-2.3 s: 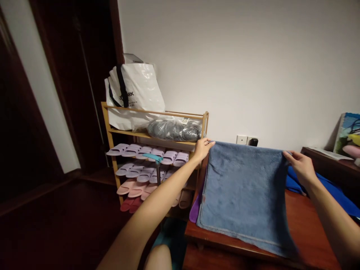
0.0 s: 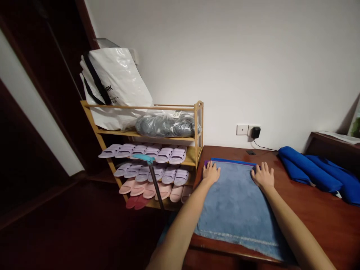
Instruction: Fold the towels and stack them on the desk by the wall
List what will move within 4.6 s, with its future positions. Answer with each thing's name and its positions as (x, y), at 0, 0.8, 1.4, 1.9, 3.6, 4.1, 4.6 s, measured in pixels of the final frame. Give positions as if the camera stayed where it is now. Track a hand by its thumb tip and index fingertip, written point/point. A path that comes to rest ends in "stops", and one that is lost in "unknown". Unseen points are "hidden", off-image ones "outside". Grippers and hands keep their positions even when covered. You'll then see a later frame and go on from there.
grey-blue towel: (235, 199) (236, 191) (236, 188) (229, 172) (229, 164) stops
purple towel: (206, 164) (201, 181) (203, 179) (201, 165) (200, 159) stops
blue towel: (233, 161) (232, 160) (232, 158) (228, 150) (225, 145) stops
blue towel with white tag: (312, 170) (312, 170) (312, 170) (312, 170) hidden (303, 180) (297, 200)
left hand: (220, 168)/(217, 164) (229, 207)/(230, 190) (221, 216)/(224, 195) (218, 192)/(219, 178) (214, 174)/(215, 166) (214, 175)/(215, 166) (208, 177)/(209, 165)
right hand: (252, 170)/(256, 165) (242, 206)/(241, 190) (257, 216)/(259, 197) (246, 191)/(248, 178) unknown

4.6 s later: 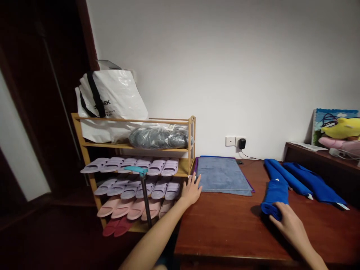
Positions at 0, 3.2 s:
blue towel with white tag: (276, 197) (236, 207)
left hand: (201, 187)/(202, 176) (239, 228)/(250, 223)

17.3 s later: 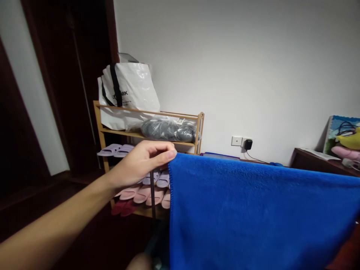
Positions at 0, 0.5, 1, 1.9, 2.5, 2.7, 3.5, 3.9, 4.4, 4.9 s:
grey-blue towel: hidden (225, 165) (225, 165) (225, 165) (225, 165) (225, 165) (225, 165) (229, 177) (227, 188) (228, 189)
purple towel: hidden hidden hidden (198, 172) (198, 172) (198, 172) (198, 172) (195, 186) (189, 197) (184, 208)
blue towel: (220, 154) (220, 154) (220, 154) (220, 154) (220, 154) (220, 154) (220, 154) (227, 162) (225, 166) (226, 167)
blue towel with white tag: (256, 229) (233, 228) (231, 220) (229, 212) (228, 215) (228, 215) (230, 224) (231, 230) (229, 244) (230, 237)
left hand: (179, 153)/(169, 166) (195, 164)/(192, 171) (206, 167)/(203, 171) (217, 178)/(214, 170) (217, 182)/(214, 174) (217, 183)/(214, 175) unknown

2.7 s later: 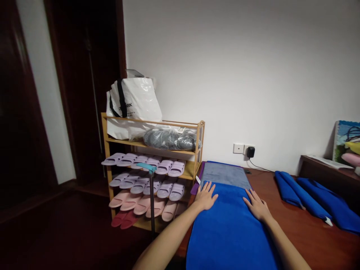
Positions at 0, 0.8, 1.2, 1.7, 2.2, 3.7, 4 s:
grey-blue towel: (225, 176) (225, 176) (228, 189) (226, 201) (229, 201) hidden hidden
purple towel: (196, 184) (196, 184) (194, 198) (186, 211) (181, 223) stops
blue towel: (224, 163) (224, 163) (227, 172) (224, 176) (226, 177) hidden hidden
blue towel with white tag: (231, 231) (232, 242) (233, 248) (230, 266) (232, 258) (239, 211) (233, 199)

